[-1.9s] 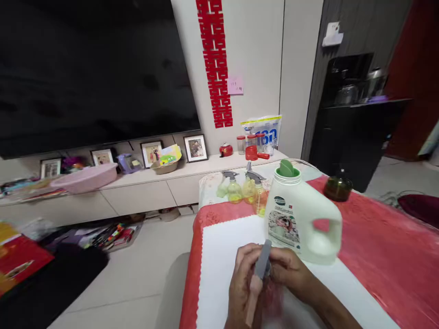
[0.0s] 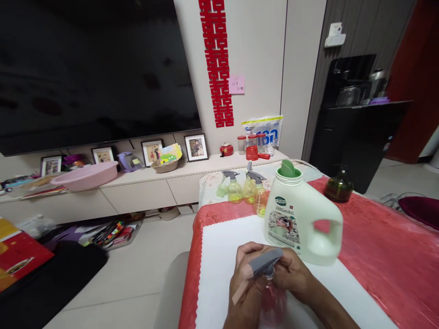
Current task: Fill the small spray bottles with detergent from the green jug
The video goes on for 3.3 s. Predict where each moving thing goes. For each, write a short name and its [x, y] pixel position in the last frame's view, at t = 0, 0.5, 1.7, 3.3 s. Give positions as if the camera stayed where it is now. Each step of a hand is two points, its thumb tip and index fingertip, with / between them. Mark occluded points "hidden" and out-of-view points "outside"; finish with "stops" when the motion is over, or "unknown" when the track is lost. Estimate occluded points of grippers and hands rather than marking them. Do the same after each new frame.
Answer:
pink spray bottle with grey trigger head: [272, 292] [272, 292] [272, 296] [258, 280]
left hand: [264, 270]/[271, 257] [269, 272]/[272, 256] [264, 273]/[262, 248] unknown
right hand: [269, 279]/[253, 271] [273, 278]/[258, 278] [271, 290]/[250, 266] [258, 270]/[251, 269]

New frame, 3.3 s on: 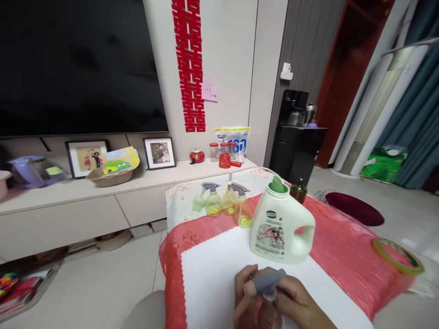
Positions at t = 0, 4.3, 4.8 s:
pink spray bottle with grey trigger head: [268, 306] [283, 311] [284, 312]
right hand: [269, 296]/[255, 294] [285, 283]/[275, 283] [282, 283]/[274, 281]

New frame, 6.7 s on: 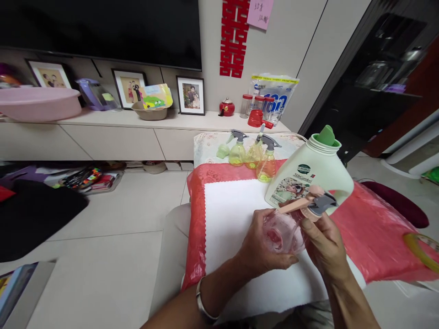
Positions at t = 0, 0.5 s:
left hand: [299, 266]/[276, 212] [297, 256]/[270, 211]
right hand: [302, 218]/[297, 200] [280, 231]/[289, 203]

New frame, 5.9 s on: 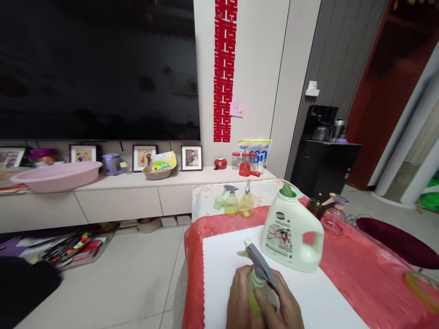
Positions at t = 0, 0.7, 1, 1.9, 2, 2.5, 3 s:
left hand: [267, 289]/[262, 274] [264, 286]/[261, 277] [267, 286]/[263, 278] [268, 281]/[266, 273] [266, 278]/[264, 273] [267, 285]/[260, 274] [270, 282]/[265, 280]
right hand: [259, 286]/[257, 267] [257, 280]/[257, 269] [258, 280]/[255, 267] [261, 279]/[264, 251] [263, 281]/[260, 256] [260, 285]/[253, 262] [261, 286]/[259, 263]

